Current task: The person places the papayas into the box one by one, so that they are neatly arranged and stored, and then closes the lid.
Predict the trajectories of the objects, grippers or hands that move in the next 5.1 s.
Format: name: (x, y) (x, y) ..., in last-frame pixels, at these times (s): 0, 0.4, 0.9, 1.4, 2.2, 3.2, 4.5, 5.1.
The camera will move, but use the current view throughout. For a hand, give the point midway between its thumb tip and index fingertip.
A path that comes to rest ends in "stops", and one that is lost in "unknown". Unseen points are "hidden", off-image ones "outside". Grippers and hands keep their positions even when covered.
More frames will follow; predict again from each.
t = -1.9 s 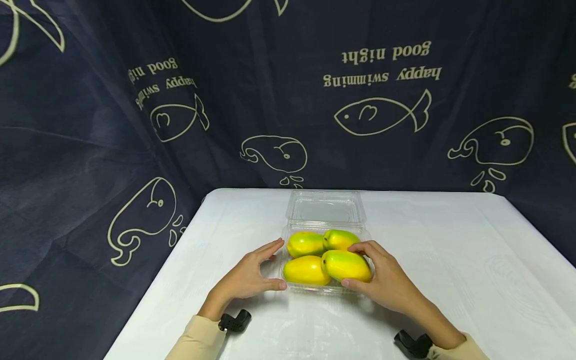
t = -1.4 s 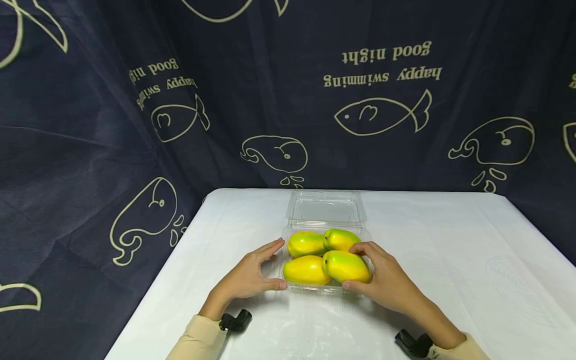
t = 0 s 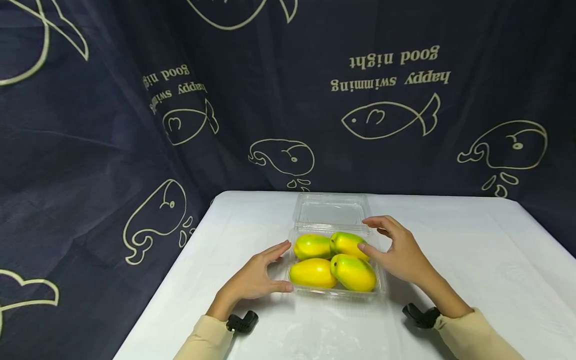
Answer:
clear plastic box's hinged lid: (332, 210) (332, 210) (332, 210) (332, 210) (330, 211) (330, 203) (332, 195) (334, 193)
right hand: (361, 235) (362, 225) (366, 222) (369, 226) (367, 226) (366, 223) (376, 220) (377, 222)

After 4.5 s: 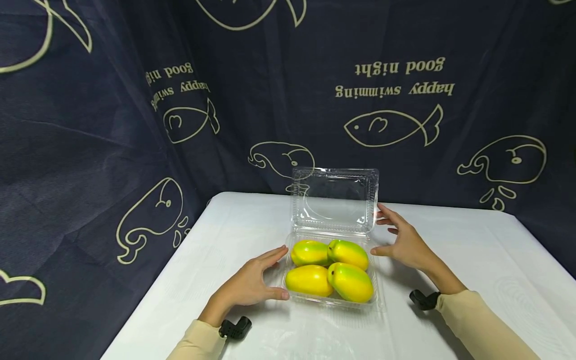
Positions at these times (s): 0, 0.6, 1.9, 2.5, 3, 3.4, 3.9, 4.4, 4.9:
clear plastic box's hinged lid: (334, 200) (335, 198) (335, 204) (334, 211) (333, 214) (335, 215) (334, 217) (334, 225) (333, 235)
right hand: (376, 227) (377, 230) (381, 231) (382, 237) (384, 244) (385, 245) (387, 246) (390, 258) (391, 269)

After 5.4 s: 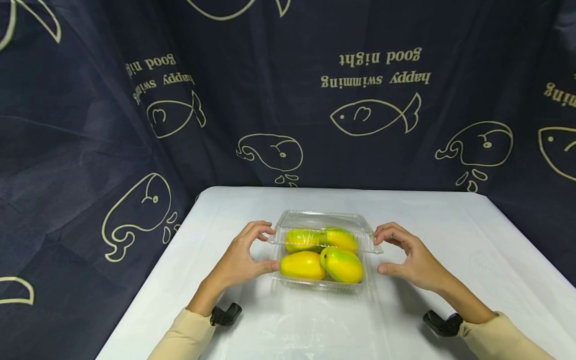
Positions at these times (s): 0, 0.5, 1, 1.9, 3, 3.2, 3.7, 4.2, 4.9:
clear plastic box's hinged lid: (323, 230) (325, 240) (324, 244) stops
left hand: (278, 251) (277, 257) (277, 261) (276, 262) (277, 261) (276, 261) (277, 264) stops
right hand: (378, 260) (382, 268) (379, 274) (373, 276) (374, 272) (374, 272) (374, 275) stops

